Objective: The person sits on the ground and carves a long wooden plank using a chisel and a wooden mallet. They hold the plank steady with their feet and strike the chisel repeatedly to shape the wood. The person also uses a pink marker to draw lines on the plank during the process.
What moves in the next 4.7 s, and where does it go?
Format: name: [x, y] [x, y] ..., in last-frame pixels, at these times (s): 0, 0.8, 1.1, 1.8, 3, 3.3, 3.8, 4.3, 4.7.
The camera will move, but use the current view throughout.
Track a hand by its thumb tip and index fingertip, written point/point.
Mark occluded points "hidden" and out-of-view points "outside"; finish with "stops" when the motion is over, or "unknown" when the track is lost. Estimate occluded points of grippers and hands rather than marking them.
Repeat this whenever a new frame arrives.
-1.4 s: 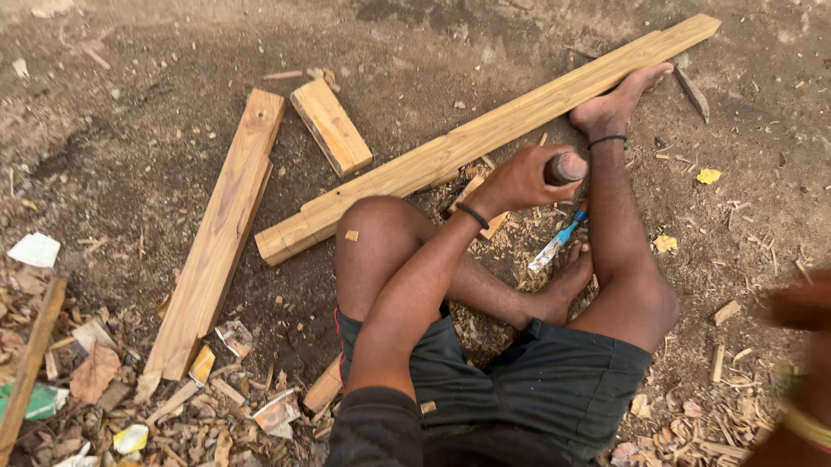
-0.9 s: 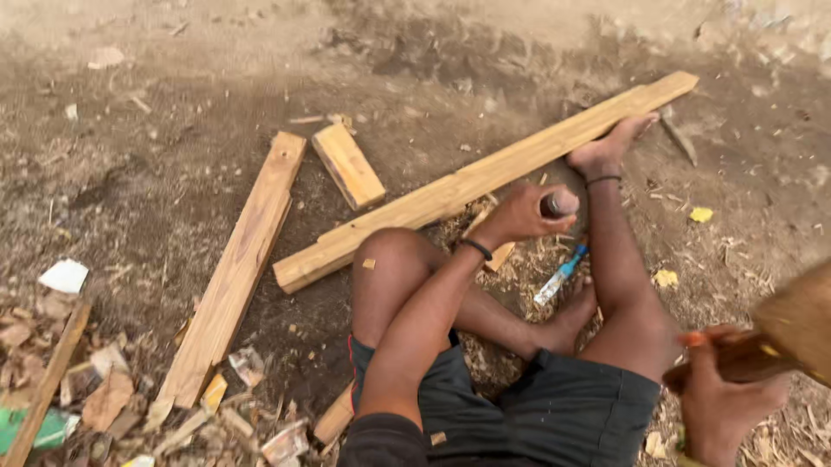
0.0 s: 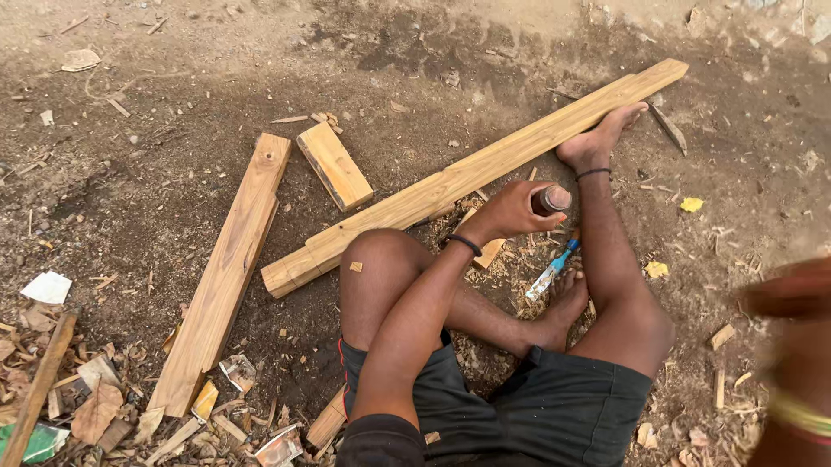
wooden mallet: [795, 292] [638, 231] [594, 214] hidden hidden [627, 233] [638, 314] [657, 316] [672, 314]
chisel with round wooden handle: [548, 201] [542, 203] [537, 201] [546, 213] [556, 200] [545, 212] [535, 204] [562, 143] [558, 188]
small wood offcut: [469, 221] [469, 221] [469, 221] hidden hidden hidden hidden hidden [500, 256]
left hand: [563, 220]/[557, 204] [560, 224]/[552, 207] [558, 225]/[550, 204] [570, 227]/[555, 218] [576, 221]/[565, 192] [567, 235]/[558, 205] [562, 210]/[549, 206] [585, 153]/[569, 143] [592, 199]/[575, 187]
right hand: [630, 139]/[629, 132] [650, 111]/[613, 88] [617, 248]/[638, 230] [661, 121]/[617, 103] [664, 116]/[630, 91] [619, 338]/[647, 328] [611, 385]/[624, 389] [620, 394]/[623, 396] [636, 389]/[640, 397]

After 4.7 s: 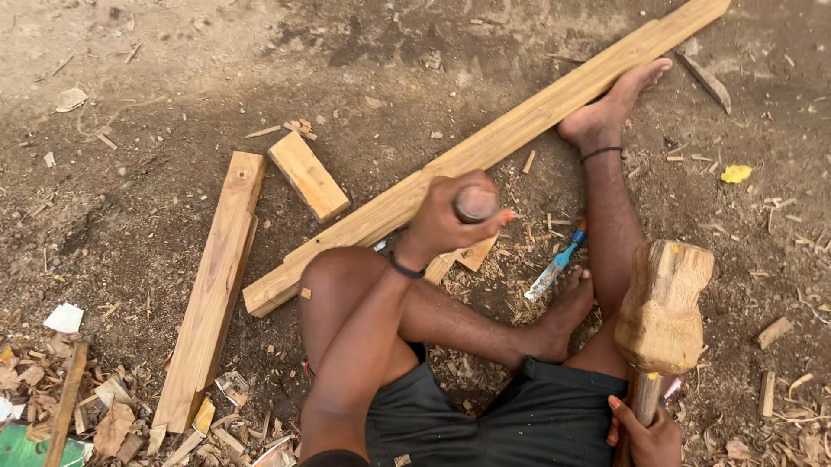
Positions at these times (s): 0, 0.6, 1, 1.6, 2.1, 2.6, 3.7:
wooden mallet: [662, 318] [659, 312] [652, 309] [790, 376] [686, 314] [580, 251] [606, 231]
chisel with round wooden handle: [473, 205] [492, 209] [522, 225] [515, 227] [501, 211] [498, 224] [518, 203]
small wood offcut: [440, 267] [442, 217] [437, 228] stops
left hand: [510, 216]/[492, 203] [519, 226]/[505, 212] [541, 246]/[529, 217] [535, 247]/[525, 217] [526, 228]/[512, 211] [526, 233]/[520, 203] [530, 238]/[524, 210]
right hand: [613, 399]/[618, 407] [660, 60]/[638, 40] [652, 58]/[647, 37] [662, 68]/[639, 49] [660, 69]/[640, 55] [600, 339]/[637, 325] [625, 335]/[657, 300]

